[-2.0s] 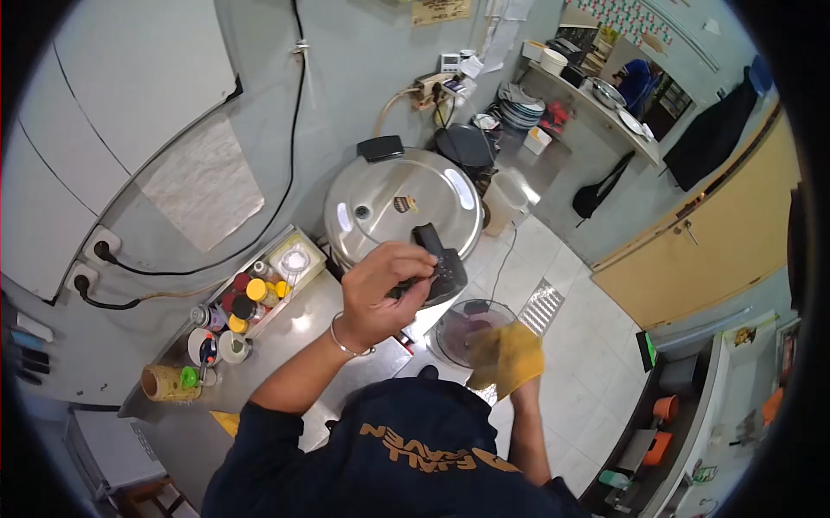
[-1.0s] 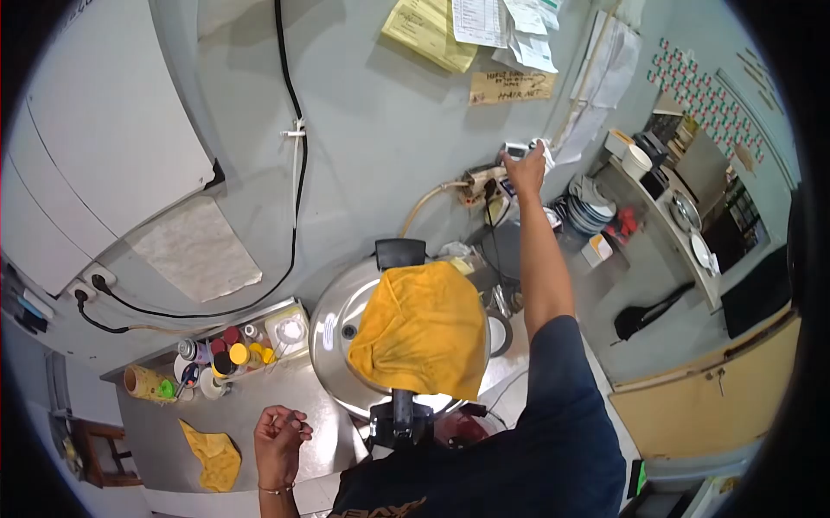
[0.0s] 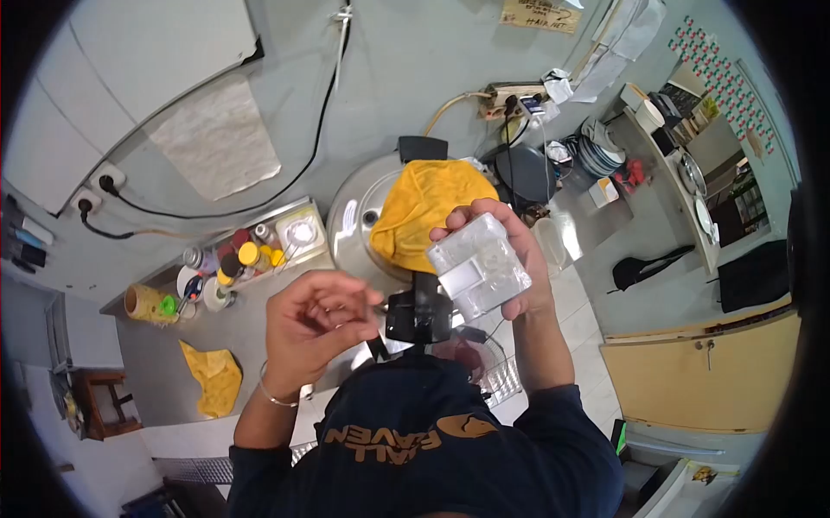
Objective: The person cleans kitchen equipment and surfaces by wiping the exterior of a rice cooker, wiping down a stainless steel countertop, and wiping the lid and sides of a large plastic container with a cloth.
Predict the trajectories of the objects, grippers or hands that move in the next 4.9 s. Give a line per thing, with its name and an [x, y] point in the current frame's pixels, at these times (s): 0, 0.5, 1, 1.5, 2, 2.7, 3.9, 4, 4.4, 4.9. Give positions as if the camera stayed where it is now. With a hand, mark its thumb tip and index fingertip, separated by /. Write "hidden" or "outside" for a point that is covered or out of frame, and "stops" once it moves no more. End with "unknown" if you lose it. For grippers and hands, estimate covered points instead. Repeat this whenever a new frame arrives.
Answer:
white digital kitchen timer: [479, 267] [278, 411] [245, 426] [236, 446] [254, 485] [368, 466] [530, 252] [528, 250] [525, 250] [519, 251]
small black magnet piece: [377, 347] [363, 348] [365, 356] [368, 365] [360, 371] [366, 374] hidden hidden hidden hidden
left hand: [371, 333]/[358, 284] [365, 370]/[353, 329] [357, 380]/[350, 363] [358, 391]/[354, 376] [352, 392]/[355, 381] [371, 396]/[369, 385] [445, 291]/[449, 283] [444, 289]/[447, 282] [459, 277]/[461, 271] [463, 279]/[465, 274]
right hand: [512, 323]/[471, 199] [425, 403]/[408, 268] [400, 423]/[393, 276] [402, 427]/[384, 286] [401, 417]/[359, 304] [420, 406]/[369, 304] [490, 268]/[507, 232] stops

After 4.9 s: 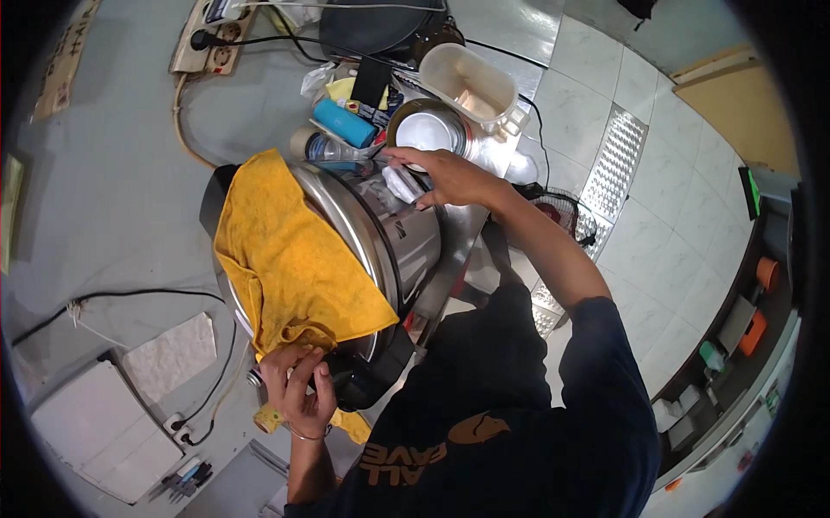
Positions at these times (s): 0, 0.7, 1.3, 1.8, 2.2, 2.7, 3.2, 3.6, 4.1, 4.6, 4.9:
yellow cleaning cloth: [294, 259] [294, 259] [294, 259] [294, 259] [294, 259] [294, 259] [294, 259] [294, 263] [558, 240] [429, 255] [374, 154]
white digital kitchen timer: [403, 183] [398, 164] [193, 22] [168, 7] [170, 7] [178, 3] stops
left hand: [318, 363]/[315, 355] [280, 405]/[265, 399] [264, 410]/[249, 408] [260, 409]/[246, 406] [258, 403]/[245, 400] [261, 403]/[249, 401] [258, 406]/[247, 404] [290, 431]/[277, 430] [314, 442]/[307, 444] [348, 368]/[327, 379] [342, 358]/[325, 376]
right hand: [423, 209]/[386, 150] [422, 201]/[373, 158] [185, 62]/outside [163, 32]/outside [166, 34]/outside [174, 35]/outside [143, 187]/[141, 154] [235, 308]/[230, 291] [575, 330]/[526, 298] [417, 317]/[420, 281] [390, 204]/[381, 176]

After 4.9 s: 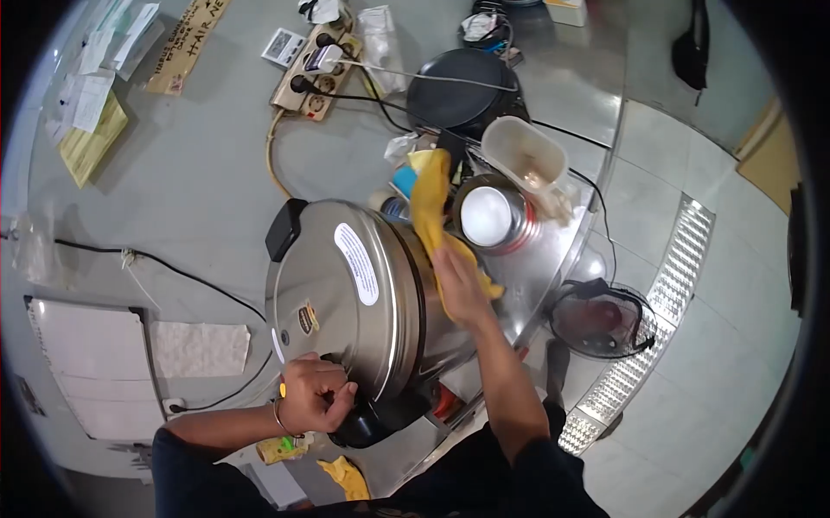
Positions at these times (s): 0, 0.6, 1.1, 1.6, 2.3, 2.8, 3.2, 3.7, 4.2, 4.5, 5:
yellow cleaning cloth: [437, 220] [433, 259] [429, 277] [432, 270] [477, 302] [485, 301] [472, 292] [475, 295] [466, 302] [425, 319] [471, 325]
left hand: [349, 391]/[325, 401] [348, 386]/[329, 396] [345, 385]/[327, 397] [341, 404]/[324, 400] [335, 418]/[312, 405] [331, 417]/[312, 404] [333, 414]/[312, 402] [336, 415]/[314, 403] [352, 401]/[325, 392] [355, 398]/[326, 389] [350, 381]/[320, 377]
right hand: [437, 261]/[436, 236] [440, 308]/[444, 268] [434, 331]/[424, 310] [422, 289]/[424, 261] [477, 315]/[482, 299] [471, 315]/[472, 307] [471, 305]/[473, 295] [467, 314]/[470, 297] [456, 330]/[455, 317] [446, 360]/[431, 356] [427, 368]/[433, 346]

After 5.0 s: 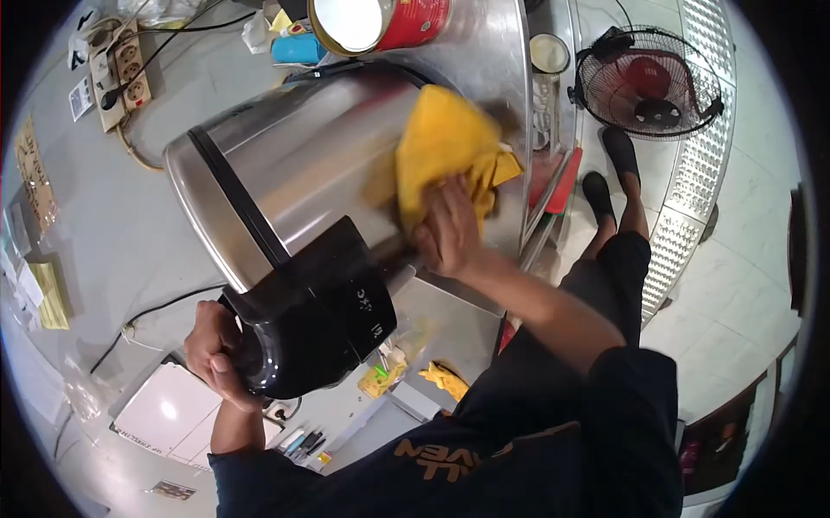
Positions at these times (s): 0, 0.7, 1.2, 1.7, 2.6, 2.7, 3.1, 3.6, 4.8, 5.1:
yellow cleaning cloth: [447, 155] [426, 251] [432, 144] [456, 177] [455, 122] [480, 176] [460, 140] [450, 249] [380, 301] [327, 302]
left hand: [223, 358]/[231, 353] [189, 338]/[216, 331] [181, 328]/[208, 314] [181, 334]/[211, 324] [171, 334]/[206, 328] [198, 337]/[221, 319] [197, 329]/[219, 308] [211, 316]/[203, 293] [369, 319]/[373, 286] [318, 314]/[319, 290]
right hand: [407, 249]/[395, 216] [401, 271]/[400, 248] [390, 209]/[388, 185] [421, 218]/[426, 175] [442, 131]/[438, 106] [457, 204]/[457, 172] [442, 155]/[441, 125] [416, 252]/[439, 231] [353, 425]/[351, 401] [302, 435]/[275, 405]

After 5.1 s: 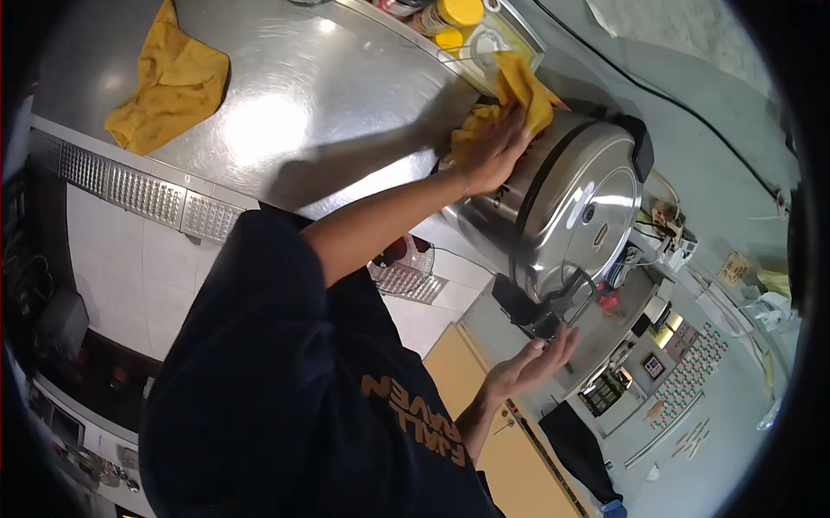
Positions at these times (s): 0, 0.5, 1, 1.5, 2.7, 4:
yellow cleaning cloth: [508, 110] [501, 132] [510, 115] [472, 123] [476, 119] [325, 133]
left hand: [524, 144]/[522, 112] [519, 197]/[516, 173] [539, 151]/[542, 139] [484, 176]/[487, 161] [488, 123]/[487, 115] [189, 86]/[164, 71]
right hand: [537, 340]/[558, 321] [553, 338]/[578, 331] [550, 335]/[579, 333] [559, 352]/[579, 335] [544, 334]/[575, 333] [552, 331]/[574, 331]

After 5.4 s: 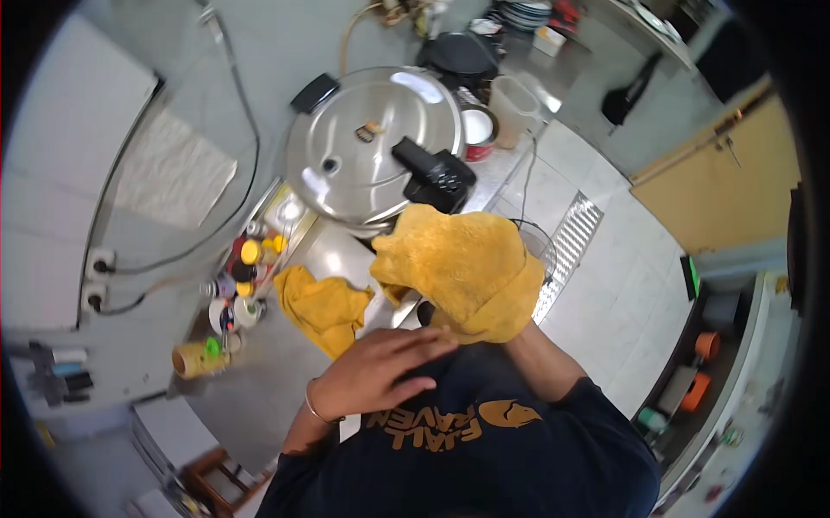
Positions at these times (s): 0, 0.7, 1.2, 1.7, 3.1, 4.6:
stained yellow cleaning cloth: [460, 269] [504, 196] [484, 152] [494, 139] [489, 173] [490, 217]
left hand: [432, 381]/[455, 341] [477, 150]/[471, 150] [467, 175]/[446, 183] [452, 180]/[430, 187] [426, 177]/[409, 163] [441, 101]/[440, 96]
right hand: [513, 249]/[468, 230] [506, 202]/[496, 184] [448, 161]/[448, 141] [460, 145]/[460, 129] [448, 181]/[449, 159] [446, 198]/[461, 187]

